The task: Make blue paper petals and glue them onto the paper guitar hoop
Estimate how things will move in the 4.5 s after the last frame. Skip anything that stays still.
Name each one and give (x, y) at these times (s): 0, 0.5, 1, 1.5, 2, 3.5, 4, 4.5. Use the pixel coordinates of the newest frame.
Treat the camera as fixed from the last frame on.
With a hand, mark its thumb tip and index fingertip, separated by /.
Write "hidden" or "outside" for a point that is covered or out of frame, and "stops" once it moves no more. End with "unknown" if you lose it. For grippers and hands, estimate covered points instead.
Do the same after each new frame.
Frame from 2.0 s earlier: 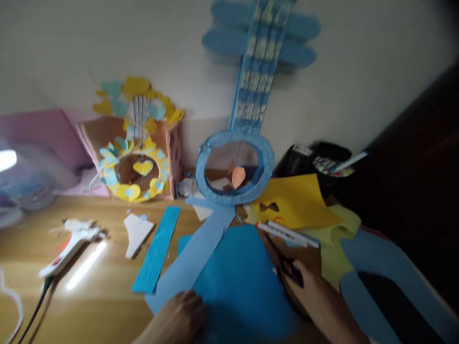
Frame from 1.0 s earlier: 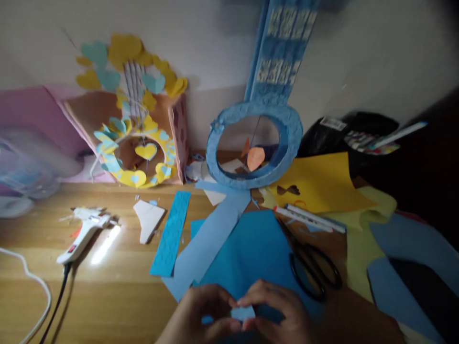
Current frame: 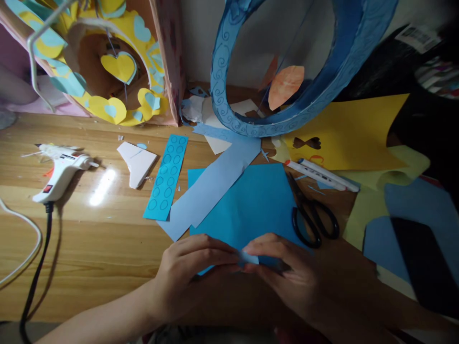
black scissors: (309, 209) (309, 209) (309, 209) (309, 209) (309, 209) (309, 209) (321, 215) (457, 254)
small light blue paper piece: (248, 258) (243, 263) (242, 254) (237, 251) (234, 252) hidden hidden hidden
bright yellow paper sheet with cutouts: (346, 134) (346, 134) (346, 134) (346, 134) (346, 134) (346, 134) (346, 134) (354, 129)
left hand: (233, 268)/(240, 263) (235, 264)/(232, 262) (238, 259)/(242, 254) (230, 250)/(233, 259) (227, 252)/(231, 258) unknown
right hand: (248, 264)/(249, 258) (254, 266)/(254, 269) (252, 256)/(254, 257) (241, 251)/(243, 249) (239, 246)/(239, 258) (298, 213)/(290, 211) (330, 230)/(330, 220) outside/(413, 250)

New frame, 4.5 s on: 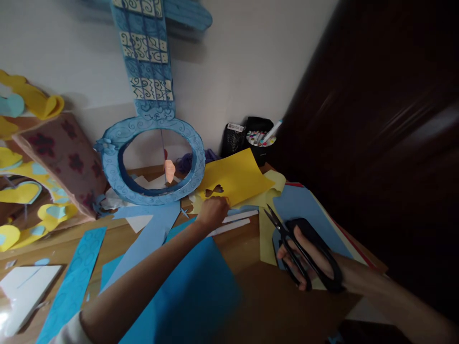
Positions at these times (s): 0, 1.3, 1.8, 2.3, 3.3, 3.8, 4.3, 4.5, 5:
black scissors: (294, 248) (260, 231) (262, 239) (258, 237) (249, 241) (249, 241) (249, 242) (285, 263) (318, 236)
left hand: (227, 207)/(225, 201) (229, 191)/(225, 194) (231, 190)/(225, 193) (232, 191)/(226, 195) (235, 192)/(231, 192) (238, 196)/(236, 195) (236, 192)/(235, 196) (231, 189)/(227, 193) (228, 190)/(224, 188)
right hand: (288, 224)/(281, 258) (254, 214)/(256, 243) (260, 221)/(255, 254) (253, 220)/(256, 253) (260, 224)/(235, 245) (254, 225)/(239, 244) (255, 226)/(238, 245) (271, 250)/(269, 266) (312, 242)/(313, 239)

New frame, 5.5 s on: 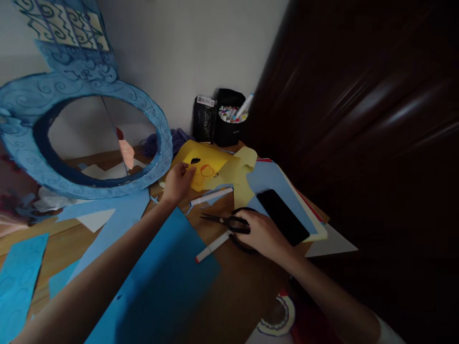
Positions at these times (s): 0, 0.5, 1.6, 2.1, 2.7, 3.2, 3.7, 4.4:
right hand: (234, 231)/(232, 223) (272, 214)/(285, 206) (299, 231)/(292, 218) (297, 230)/(289, 219) (310, 234)/(297, 223) (302, 232)/(290, 222) (256, 186)/(250, 186) (221, 189)/(222, 187)

